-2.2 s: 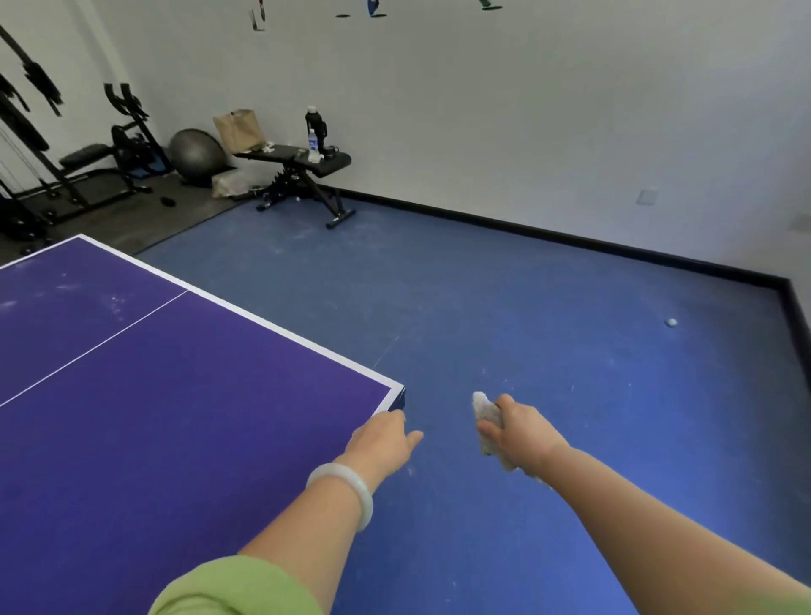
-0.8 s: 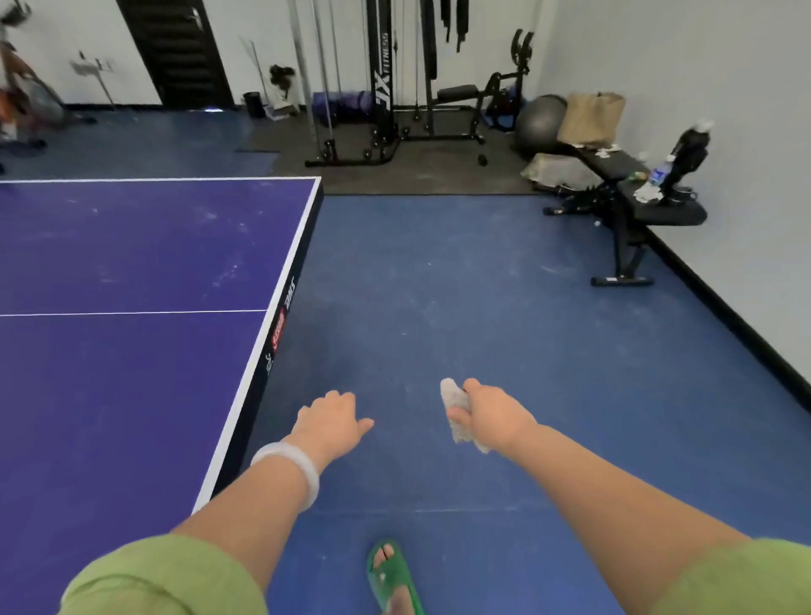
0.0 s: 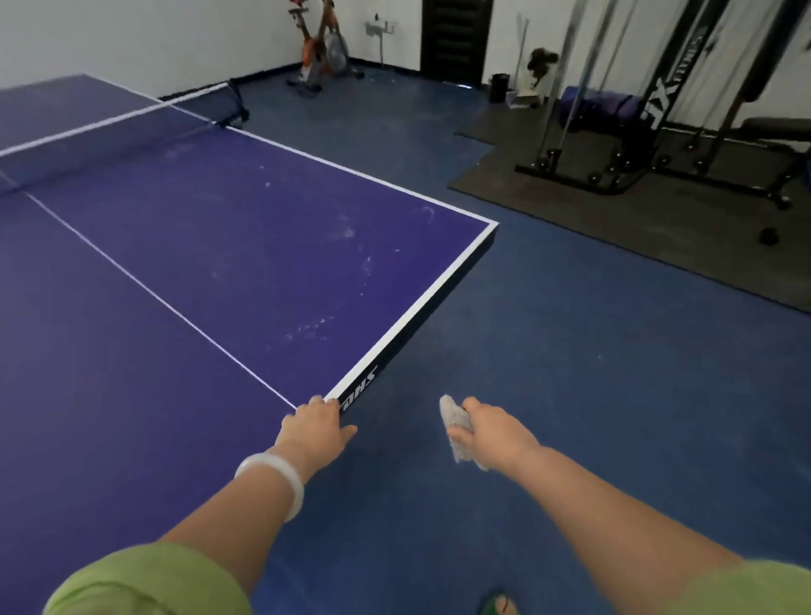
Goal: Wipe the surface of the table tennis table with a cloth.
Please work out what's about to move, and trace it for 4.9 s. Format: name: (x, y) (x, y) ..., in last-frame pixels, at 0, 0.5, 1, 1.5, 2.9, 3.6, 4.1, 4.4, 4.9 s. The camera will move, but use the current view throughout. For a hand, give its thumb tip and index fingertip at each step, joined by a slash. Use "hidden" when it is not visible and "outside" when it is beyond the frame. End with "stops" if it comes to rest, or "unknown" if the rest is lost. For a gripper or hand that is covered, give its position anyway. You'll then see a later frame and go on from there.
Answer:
grey cleaning cloth: (456, 425) (345, 347) (309, 378) (269, 325) (304, 376) (352, 307) (385, 302) (383, 299) (377, 278)
left hand: (353, 423)/(333, 416) (268, 425)/(245, 428) (229, 416)/(193, 412) (225, 412)/(191, 415) (222, 413)/(189, 415) (225, 402)/(197, 402) (318, 331)/(289, 334) stops
right hand: (454, 426)/(468, 422) (343, 349)/(351, 342) (302, 394)/(286, 379) (256, 340)/(239, 324) (293, 402)/(274, 384) (339, 320)/(327, 300) (374, 314)/(363, 302) (368, 311)/(362, 299) (364, 289)/(356, 272)

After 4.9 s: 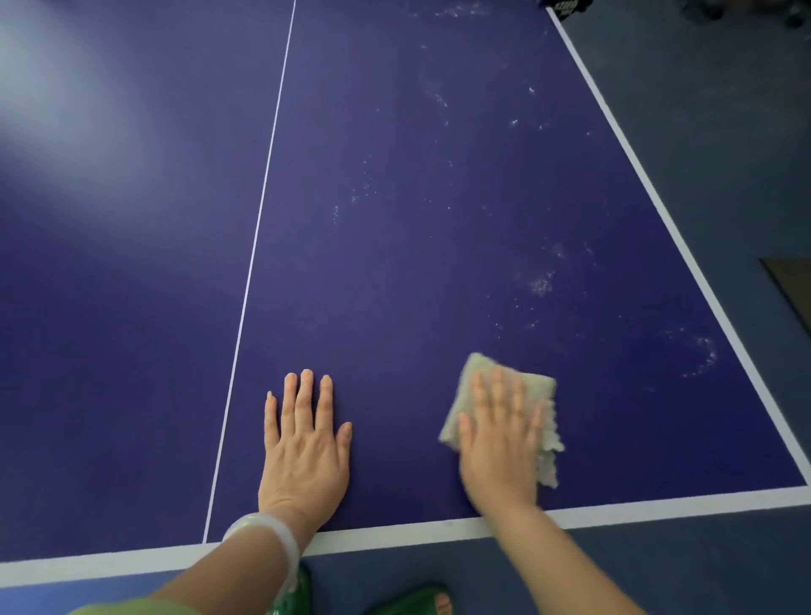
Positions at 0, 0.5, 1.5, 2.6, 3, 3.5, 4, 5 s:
grey cleaning cloth: (503, 415) (580, 377) (478, 425) (518, 466) (691, 454) (702, 460) (657, 317) (742, 400)
left hand: (343, 422)/(319, 385) (345, 423)/(320, 386) (348, 422)/(320, 383) (393, 407)/(368, 372) (495, 397)/(438, 368) stops
right hand: (467, 412)/(485, 371) (546, 360)/(572, 332) (445, 438)/(451, 389) (482, 473)/(491, 424) (660, 454)/(665, 410) (670, 472)/(659, 424) (629, 311)/(638, 281) (701, 390)/(723, 356)

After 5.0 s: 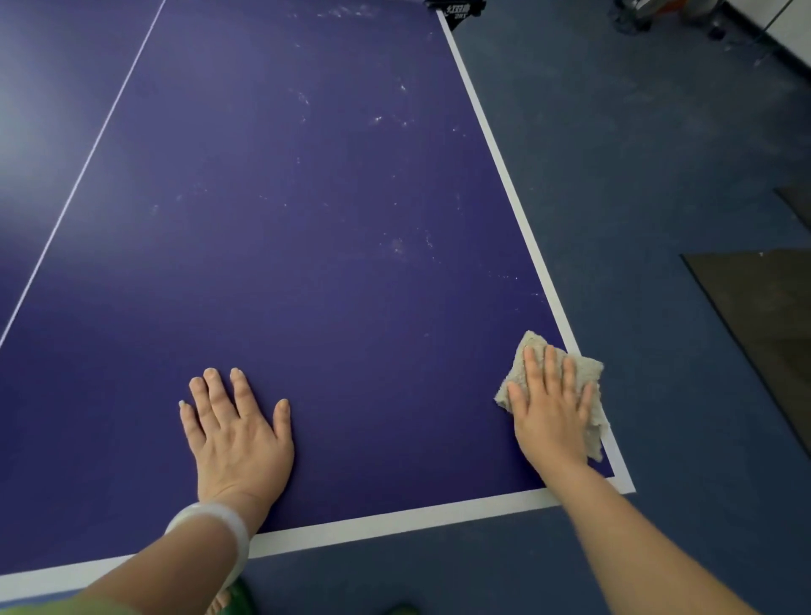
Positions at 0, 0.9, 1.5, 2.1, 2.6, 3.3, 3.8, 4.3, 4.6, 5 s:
grey cleaning cloth: (554, 391) (353, 362) (266, 372) (193, 325) (161, 285) (227, 261) (248, 308) (302, 355) (326, 382) (494, 407)
left hand: (278, 400)/(227, 372) (270, 401)/(233, 371) (53, 355)/(15, 332) (59, 365)/(27, 343) (60, 365)/(25, 341) (61, 366)/(29, 342) (58, 363)/(24, 338) (53, 361)/(13, 333) (225, 358)/(200, 322) (297, 374)/(259, 346)
right hand: (518, 382)/(540, 346) (314, 370)/(333, 325) (217, 370)/(261, 337) (153, 337)/(179, 296) (135, 293)/(146, 248) (190, 257)/(224, 230) (212, 303)/(245, 271) (269, 362)/(291, 317) (290, 397)/(306, 345) (457, 393)/(489, 358)

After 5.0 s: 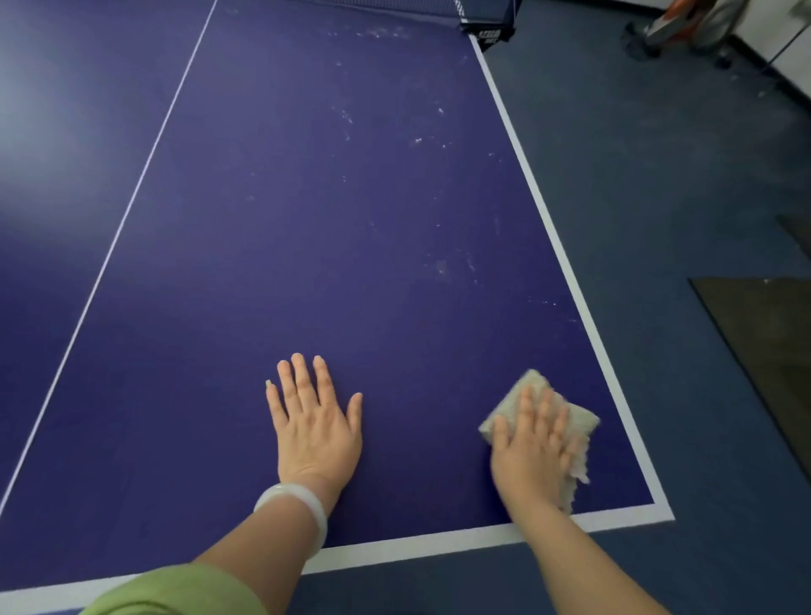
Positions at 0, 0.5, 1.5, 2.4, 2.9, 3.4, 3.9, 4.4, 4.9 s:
grey cleaning cloth: (541, 431) (558, 400) (544, 325) (552, 295) (544, 255) (547, 249) (475, 246) (425, 281) (408, 292)
left hand: (352, 392)/(313, 361) (352, 393)/(312, 360) (372, 377)/(335, 354) (472, 377)/(425, 367) (479, 376)/(427, 366) (474, 378)/(425, 369) (472, 375)/(426, 374) (471, 383)/(428, 373) (468, 381)/(419, 381)
right hand: (504, 416)/(535, 383) (521, 391)/(550, 358) (516, 337)/(520, 298) (537, 317)/(523, 283) (528, 270)/(518, 239) (536, 266)/(523, 235) (466, 269)/(446, 242) (425, 308)/(394, 289) (412, 326)/(375, 311)

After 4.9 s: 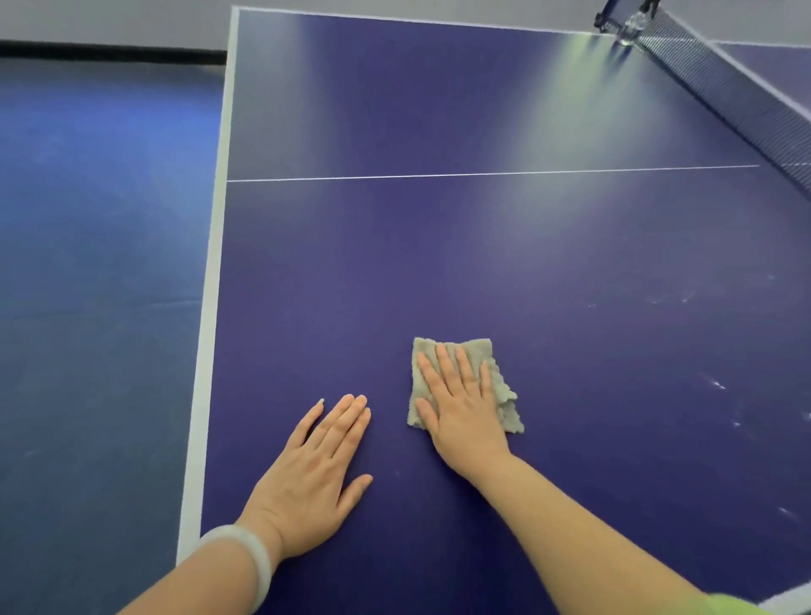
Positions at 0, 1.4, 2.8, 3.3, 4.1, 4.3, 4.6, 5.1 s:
grey cleaning cloth: (461, 384) (637, 574) (712, 534) (795, 531) (701, 448) (778, 400) (678, 413) (794, 402)
left hand: (367, 473)/(362, 413) (517, 503)/(482, 450) (547, 507)/(496, 451) (547, 514)/(495, 455) (625, 439)/(573, 406) (617, 443)/(572, 406) (622, 439)/(569, 409) (622, 439)/(569, 410)
right hand: (423, 397)/(428, 351) (585, 591)/(589, 524) (667, 537)/(669, 479) (747, 530)/(754, 479) (672, 474)/(656, 422) (740, 400)/(747, 363) (647, 428)/(642, 382) (753, 389)/(778, 364)

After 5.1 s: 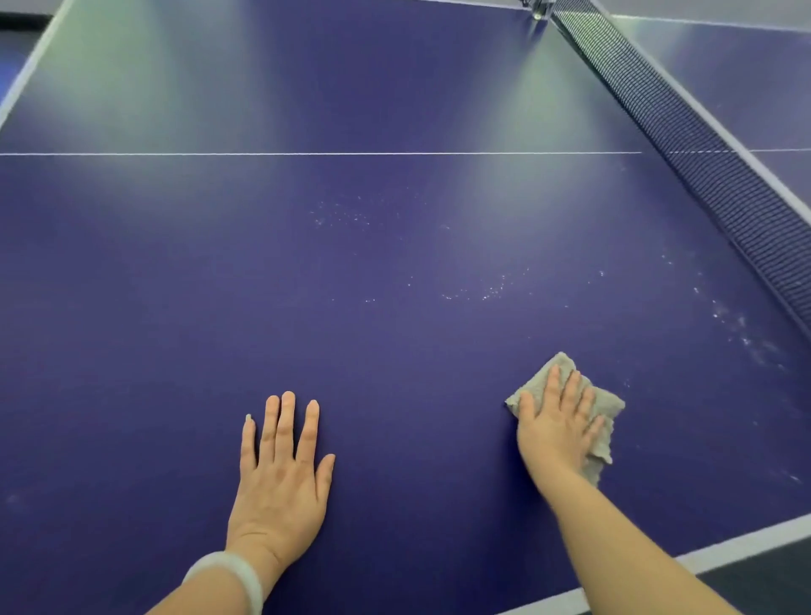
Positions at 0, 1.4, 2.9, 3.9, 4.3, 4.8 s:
grey cleaning cloth: (566, 411) (608, 460) (659, 383) (734, 482) (704, 486) (795, 455)
left hand: (327, 449)/(303, 415) (482, 419)/(464, 378) (516, 422)/(481, 388) (521, 427)/(484, 387) (625, 416)/(607, 372) (639, 408)/(606, 367)
right hand: (529, 396)/(561, 368) (568, 457)/(589, 413) (623, 369)/(653, 345) (696, 462)/(732, 438) (660, 483)/(673, 443) (749, 433)/(791, 413)

